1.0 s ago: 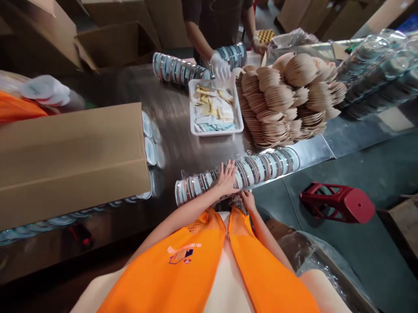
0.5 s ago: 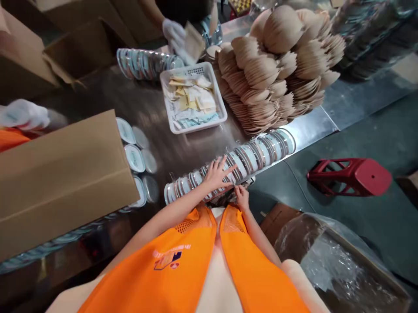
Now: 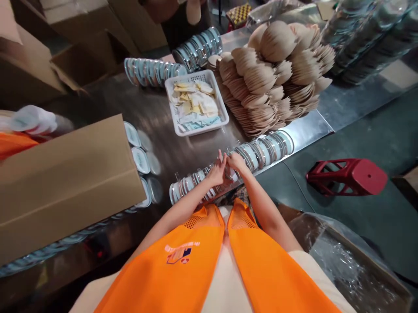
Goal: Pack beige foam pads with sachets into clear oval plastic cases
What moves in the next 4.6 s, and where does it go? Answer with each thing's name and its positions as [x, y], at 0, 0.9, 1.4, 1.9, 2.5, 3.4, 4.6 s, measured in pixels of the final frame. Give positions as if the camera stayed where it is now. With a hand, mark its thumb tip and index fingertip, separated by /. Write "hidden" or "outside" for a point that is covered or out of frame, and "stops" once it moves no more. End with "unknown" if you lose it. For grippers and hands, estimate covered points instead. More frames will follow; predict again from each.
left hand: [234, 182]/[227, 154] [219, 188]/[210, 163] [220, 187]/[211, 164] [207, 200]/[202, 175] [208, 199]/[204, 175] [202, 203]/[195, 175] [194, 209]/[187, 182]

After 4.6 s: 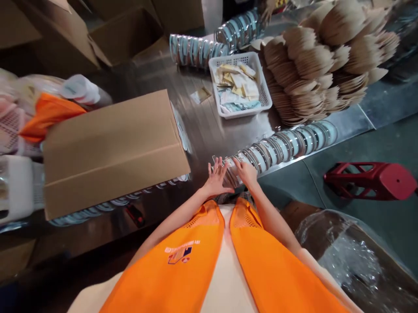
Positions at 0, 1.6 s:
left hand: [233, 190]/[228, 163] [227, 190]/[214, 167]
right hand: [234, 163]/[237, 170] [213, 163]/[217, 167]

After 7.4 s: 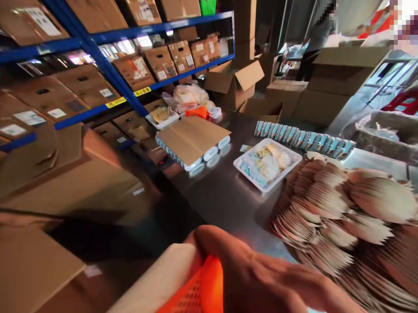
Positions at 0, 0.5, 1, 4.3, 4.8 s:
row of clear oval plastic cases: hidden hidden hidden [146, 113] [197, 172]

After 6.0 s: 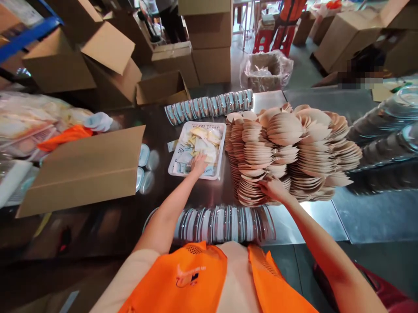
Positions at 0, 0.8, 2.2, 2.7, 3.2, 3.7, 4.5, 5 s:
beige foam pad: hidden [251, 220] [261, 231] hidden hidden hidden hidden hidden
beige foam pad: hidden hidden hidden hidden [259, 206] [254, 235] [258, 264] [269, 259]
right hand: [261, 186]/[258, 185] [255, 256]/[251, 251] [264, 227]/[266, 215] [261, 185]/[257, 179] [270, 225]/[265, 222] [261, 255]/[260, 253] [260, 270]/[260, 252] [270, 265]/[280, 252]

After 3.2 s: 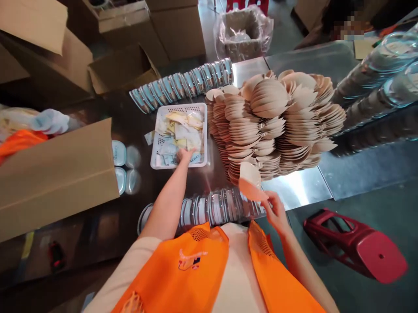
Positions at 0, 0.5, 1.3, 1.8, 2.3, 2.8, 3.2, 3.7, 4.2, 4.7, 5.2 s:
beige foam pad: [251, 183] [250, 210] [256, 234] [266, 228] [247, 212] hidden hidden hidden hidden hidden hidden
beige foam pad: hidden hidden hidden hidden hidden hidden hidden [251, 166] [260, 193] [265, 199] [265, 207]
small sachet: hidden hidden hidden hidden hidden hidden hidden [185, 145] [223, 163] hidden hidden
left hand: [195, 148]/[190, 151] [235, 193]/[234, 193] [241, 214]/[244, 208] [242, 214]/[246, 210] [243, 212]/[245, 210] [244, 211]/[248, 209] [253, 214]/[256, 197] [194, 146]/[186, 148] [216, 161]/[217, 164] [259, 186]/[266, 181] [235, 189]/[241, 195]
right hand: [264, 199]/[259, 197] [258, 226]/[257, 225] [259, 239]/[257, 224] [267, 233]/[275, 220] [247, 215]/[247, 201] [256, 209]/[253, 200] [271, 184]/[269, 180] [252, 167]/[252, 165] [258, 214]/[258, 212] [269, 204]/[271, 201] [267, 209]/[274, 201]

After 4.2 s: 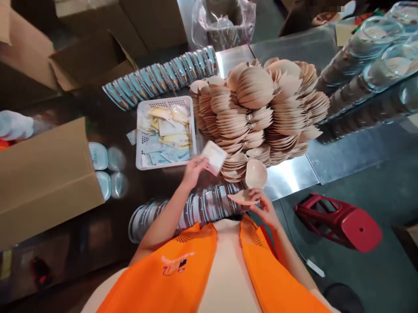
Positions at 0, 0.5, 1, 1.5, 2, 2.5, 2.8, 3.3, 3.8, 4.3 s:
beige foam pad: [251, 184] [258, 189] [258, 197] [254, 190] [225, 208] [221, 210] hidden hidden hidden hidden
left hand: [206, 156]/[207, 159] [251, 177]/[257, 172] [227, 183]/[233, 188] [221, 208]/[225, 204] [219, 209]/[223, 205] [220, 208]/[220, 205] [220, 207]/[221, 204] [221, 207]/[222, 205] [221, 210]/[225, 201] [225, 210]/[229, 192]
right hand: [250, 205]/[251, 203] [261, 194]/[264, 191] [260, 199]/[267, 191] [262, 184]/[259, 181] [227, 209]/[227, 198] [229, 216]/[221, 207] [225, 218]/[223, 206] [228, 211]/[229, 204] [225, 208]/[224, 205] [228, 211]/[223, 206]

